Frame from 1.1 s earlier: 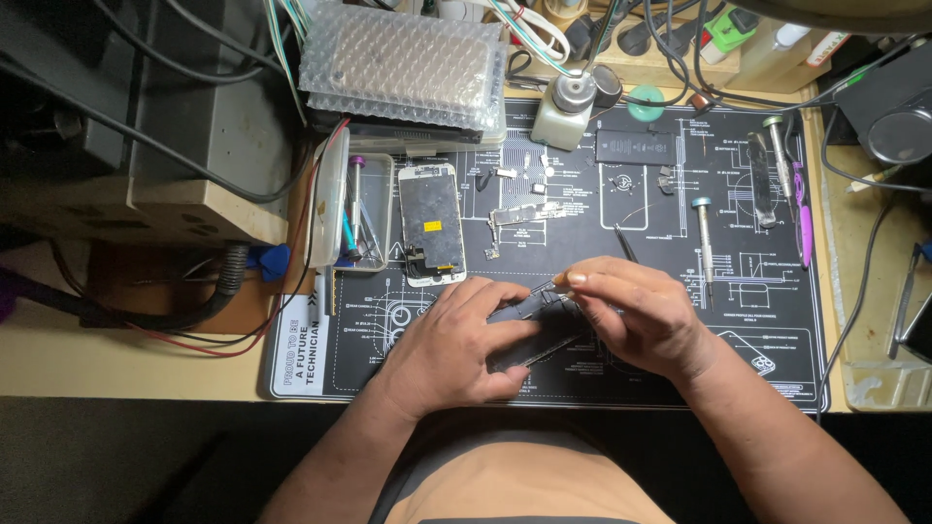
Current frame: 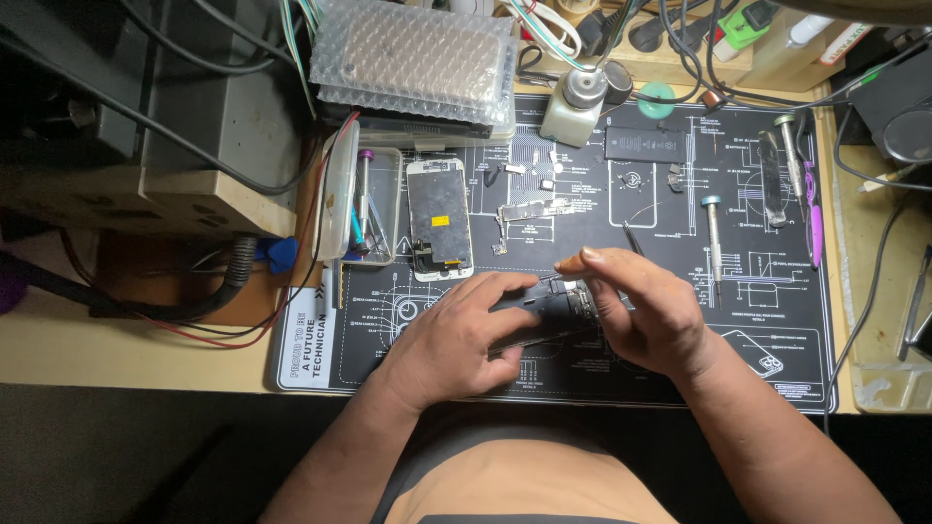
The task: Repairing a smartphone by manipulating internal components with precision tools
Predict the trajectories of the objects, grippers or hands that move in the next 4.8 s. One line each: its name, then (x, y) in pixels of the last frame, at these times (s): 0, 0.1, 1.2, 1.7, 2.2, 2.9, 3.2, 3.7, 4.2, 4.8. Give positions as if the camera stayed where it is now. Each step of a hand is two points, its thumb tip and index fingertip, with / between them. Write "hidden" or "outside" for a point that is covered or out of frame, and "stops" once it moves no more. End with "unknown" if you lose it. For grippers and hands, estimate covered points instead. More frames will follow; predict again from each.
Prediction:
silver precision screwdriver with dark cap: (582, 274) (586, 272) (585, 270) (585, 272) (585, 272) (605, 267) (610, 270) (678, 201) (632, 139) (679, 165)
right hand: (585, 280)/(574, 261) (580, 283)/(574, 266) (571, 287)/(587, 245) (574, 278)/(599, 241) (571, 277)/(592, 243) (589, 277)/(616, 238) (592, 281)/(625, 239) (655, 228)/(637, 212) (604, 190)/(600, 140) (649, 203)/(644, 165)

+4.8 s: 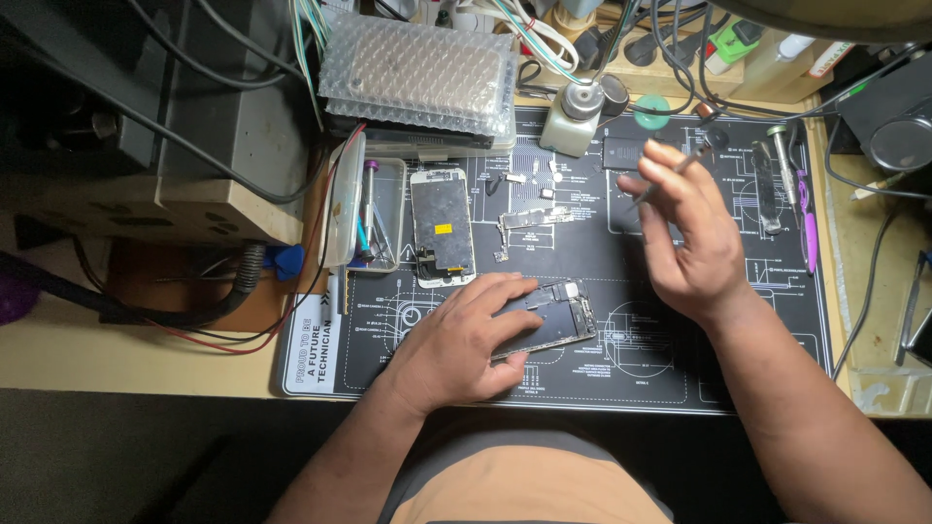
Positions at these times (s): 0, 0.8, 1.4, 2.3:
silver precision screwdriver with dark cap: (676, 172) (629, 267) (626, 269) (617, 284)
right hand: (648, 209)/(642, 173) (607, 281)/(662, 231) (603, 282)/(652, 237) (594, 293)/(616, 274)

